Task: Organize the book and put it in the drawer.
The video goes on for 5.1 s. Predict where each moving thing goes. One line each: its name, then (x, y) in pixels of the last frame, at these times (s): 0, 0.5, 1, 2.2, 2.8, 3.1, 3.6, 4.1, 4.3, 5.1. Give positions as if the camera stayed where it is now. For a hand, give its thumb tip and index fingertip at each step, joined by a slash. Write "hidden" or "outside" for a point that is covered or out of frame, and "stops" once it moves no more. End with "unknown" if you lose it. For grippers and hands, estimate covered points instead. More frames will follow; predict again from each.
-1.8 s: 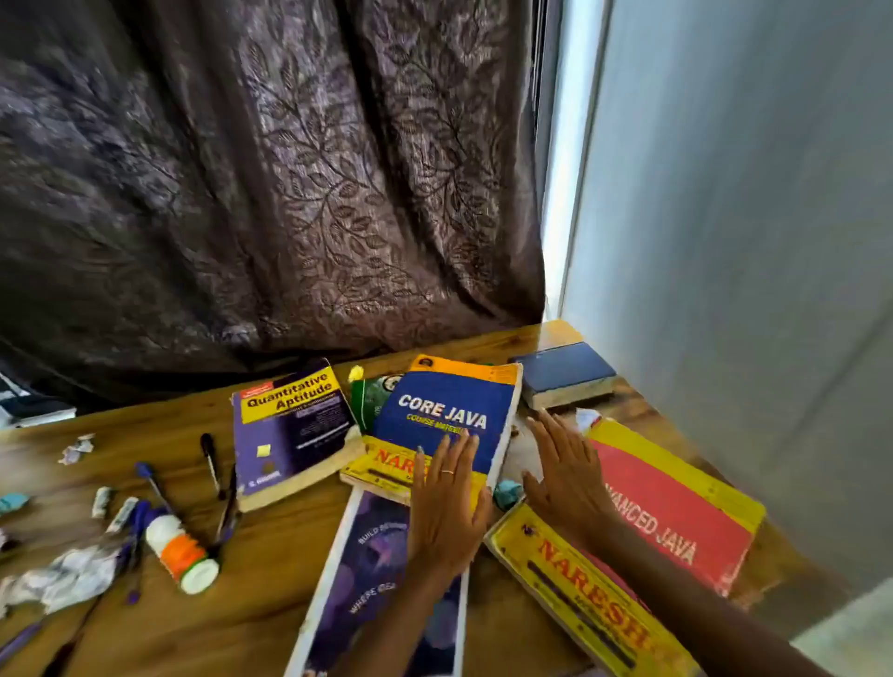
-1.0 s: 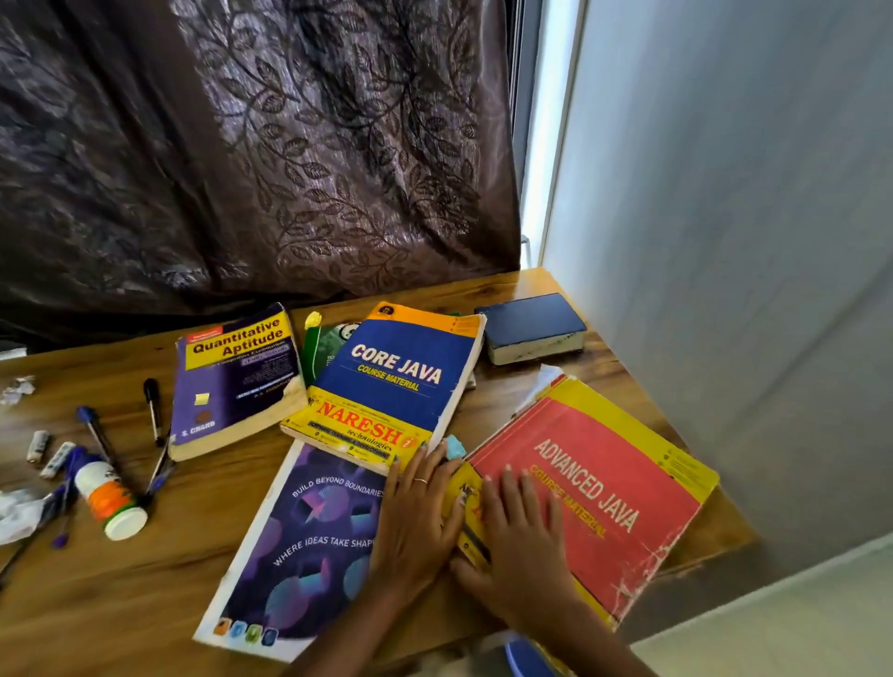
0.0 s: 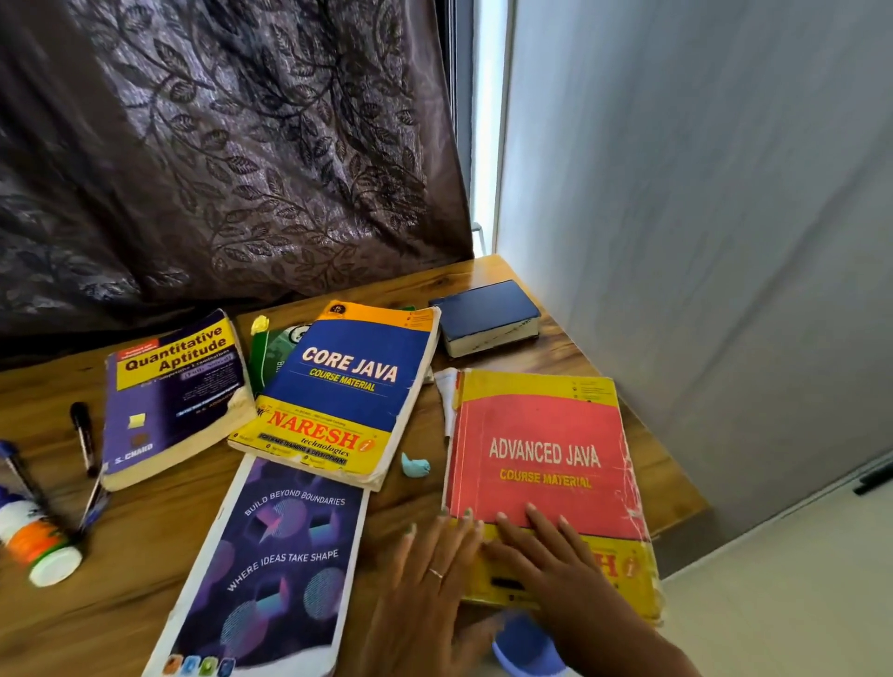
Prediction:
red and yellow Advanced Java book: (547, 486) (547, 455) (550, 429) (524, 422) stops
blue and yellow Core Java book: (342, 387) (342, 387) (342, 387) (346, 388) (346, 382) (367, 367) (537, 396) (563, 441) (557, 443) (558, 436)
left hand: (506, 613)/(478, 532) (545, 585)/(532, 517) (560, 541)/(543, 494) (347, 488)/(326, 435) (340, 482)/(319, 432) (328, 479)/(302, 427) (429, 473)/(446, 450) (510, 504)/(495, 448) (513, 502)/(495, 448) (545, 512)/(487, 429)
right hand: outside/(489, 555) (594, 628)/(527, 540) (573, 534)/(530, 489) (389, 410)/(396, 399) (367, 395)/(391, 368) (394, 371)/(405, 343) (592, 402)/(588, 368) (633, 423)/(618, 391) (627, 428)/(624, 389) (544, 460)/(546, 435)

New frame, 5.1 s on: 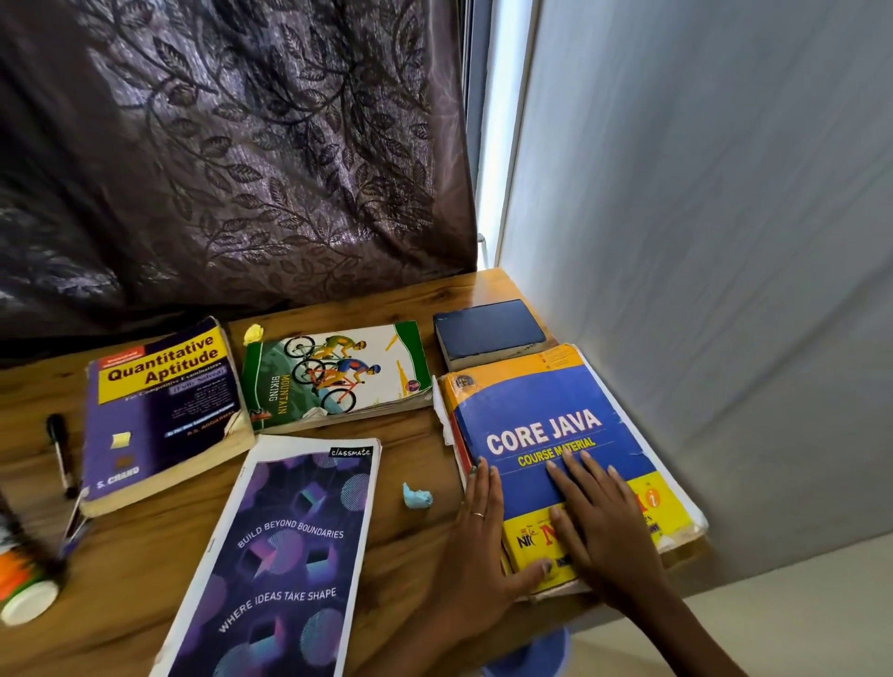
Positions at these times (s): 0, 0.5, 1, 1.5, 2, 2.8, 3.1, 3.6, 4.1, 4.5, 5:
blue and yellow Core Java book: (558, 461) (651, 547) stops
purple and yellow Quantitative Aptitude book: (163, 410) (163, 410) (160, 404) (164, 404) (177, 410) (374, 383) (503, 394) (563, 436) (562, 434) stops
crumpled teal paper scrap: (416, 497) (416, 497) (416, 497) (416, 497) (416, 497) (416, 497) (416, 497) (416, 497) (416, 497) (416, 497) (384, 489)
small yellow paper scrap: (121, 440) (121, 440) (121, 440) (121, 440) (121, 440) (121, 440) (121, 440) (121, 440) (121, 440) (121, 440) (392, 473)
left hand: (556, 558)/(495, 464) (407, 509)/(388, 441) (205, 513)/(175, 461) (194, 497)/(200, 431) (222, 503)/(221, 442) (380, 474)/(383, 401) (508, 478)/(534, 438) (563, 538)/(562, 472) (555, 531)/(525, 458) (538, 533)/(496, 471) (476, 478)/(441, 429)
right hand: (554, 499)/(552, 468) (430, 468)/(426, 440) (232, 421)/(234, 404) (227, 423)/(221, 429) (203, 425)/(207, 419) (404, 438)/(417, 400) (560, 453)/(547, 416) (633, 475)/(626, 462) (636, 477)/(641, 449) (553, 503)/(551, 474) (553, 506)/(550, 475)

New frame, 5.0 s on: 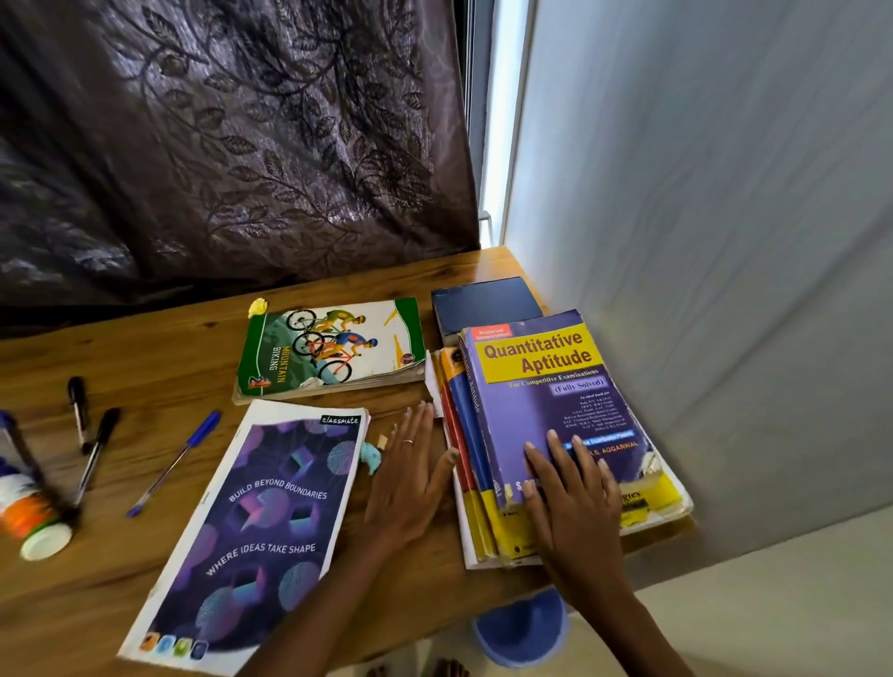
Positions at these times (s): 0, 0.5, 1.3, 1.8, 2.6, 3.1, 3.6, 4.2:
wooden drawer: hidden hidden hidden outside (411, 639) (411, 632) (382, 666) outside
left hand: (455, 447)/(429, 401) (530, 501)/(454, 434) (488, 599)/(458, 545) outside/(447, 661) outside/(459, 622) outside/(458, 622) outside/(455, 633) outside
right hand: (530, 477)/(532, 448) (534, 480)/(535, 450) (522, 533)/(531, 482) outside/(542, 674) (550, 613)/(544, 590) (566, 617)/(557, 598) (580, 666)/(573, 639) outside

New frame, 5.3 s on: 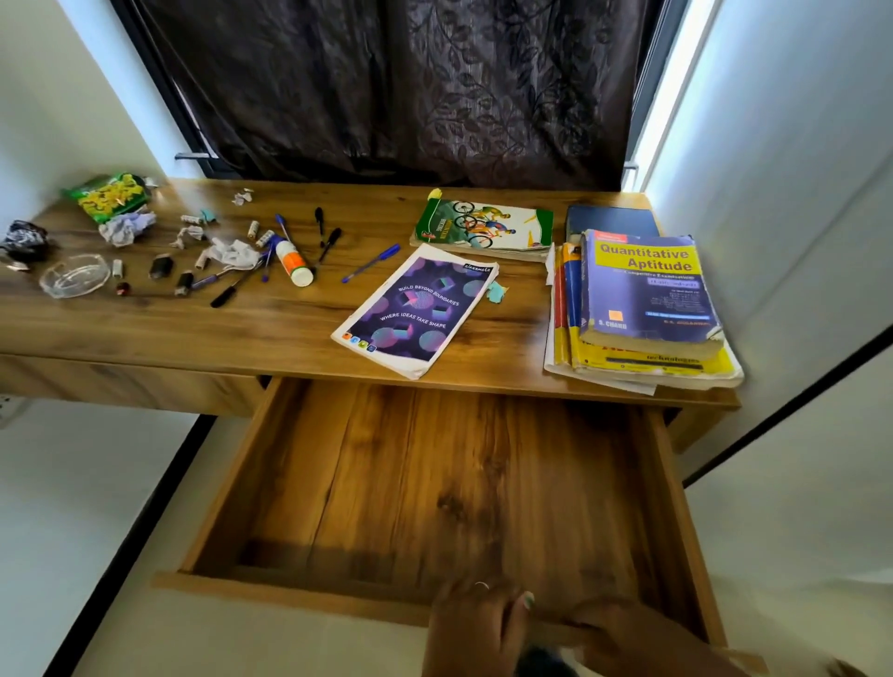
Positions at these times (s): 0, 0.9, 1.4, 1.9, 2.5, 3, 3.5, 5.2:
red and yellow Advanced Java book: (560, 310) (560, 310) (560, 305) (561, 303) (538, 343) (530, 304) (503, 332) hidden
blue and yellow Core Java book: (649, 363) (649, 363) (625, 356) (623, 358) (630, 403) (606, 408) (605, 475) hidden
purple and yellow Quantitative Aptitude book: (649, 289) (649, 289) (651, 286) (650, 288) (636, 318) (623, 321) (607, 368) hidden
wooden drawer: (453, 503) (453, 466) stops
left hand: (541, 631)/(537, 634) (582, 336)/(553, 317) (599, 304)/(570, 328) (612, 313)/(575, 334) (589, 360)/(573, 371) (575, 356)/(567, 376) (562, 429)/(555, 443) unknown
right hand: (548, 643)/(540, 607) (692, 328)/(707, 314) (672, 329)/(716, 319) (670, 337)/(714, 320) (673, 347)/(693, 355) (647, 382)/(677, 370) (667, 386)/(660, 398) unknown

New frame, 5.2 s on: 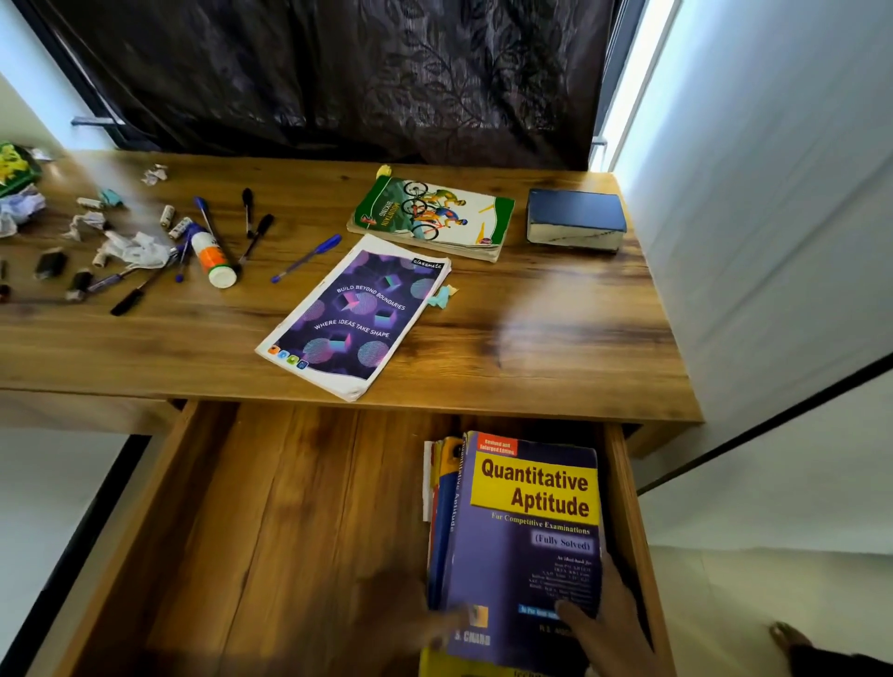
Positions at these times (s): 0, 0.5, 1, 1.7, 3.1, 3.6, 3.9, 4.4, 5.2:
red and yellow Advanced Java book: hidden (436, 476) (437, 469) (431, 506) hidden hidden hidden hidden hidden
blue and yellow Core Java book: hidden (450, 497) (519, 674) (444, 493) hidden hidden hidden hidden hidden
purple and yellow Quantitative Aptitude book: hidden (528, 549) (535, 548) (534, 525) (541, 531) stops
green Mountain Biking notebook: (434, 214) (434, 214) (434, 214) (434, 214) (433, 211) (434, 204) (421, 145) (429, 40) (347, 281)

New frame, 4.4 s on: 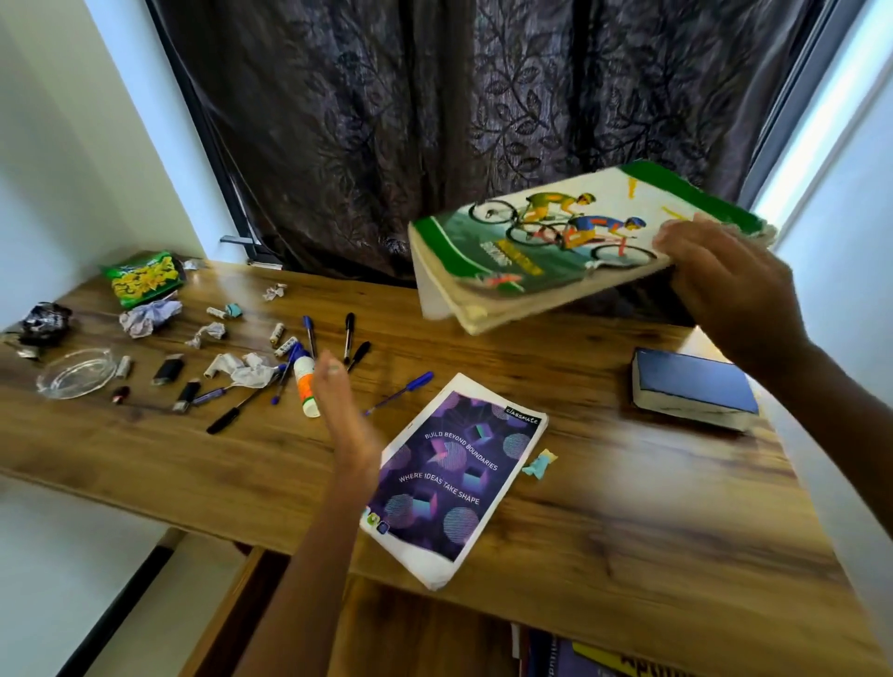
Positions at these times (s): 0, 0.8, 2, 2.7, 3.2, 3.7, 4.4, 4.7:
green Mountain Biking notebook: (572, 237) (445, 444) (472, 490) outside outside outside outside outside
crumpled teal paper scrap: (536, 466) (536, 466) (607, 496) (615, 493) stops
small yellow paper scrap: (548, 456) hidden (622, 469) stops
left hand: (338, 362)/(329, 351) (378, 503)/(394, 490) (449, 502)/(422, 473) outside outside outside outside (558, 568)/(551, 519)
right hand: (678, 248)/(671, 233) (526, 417)/(512, 404) (590, 536)/(598, 483) outside outside outside outside (649, 613)/(629, 603)

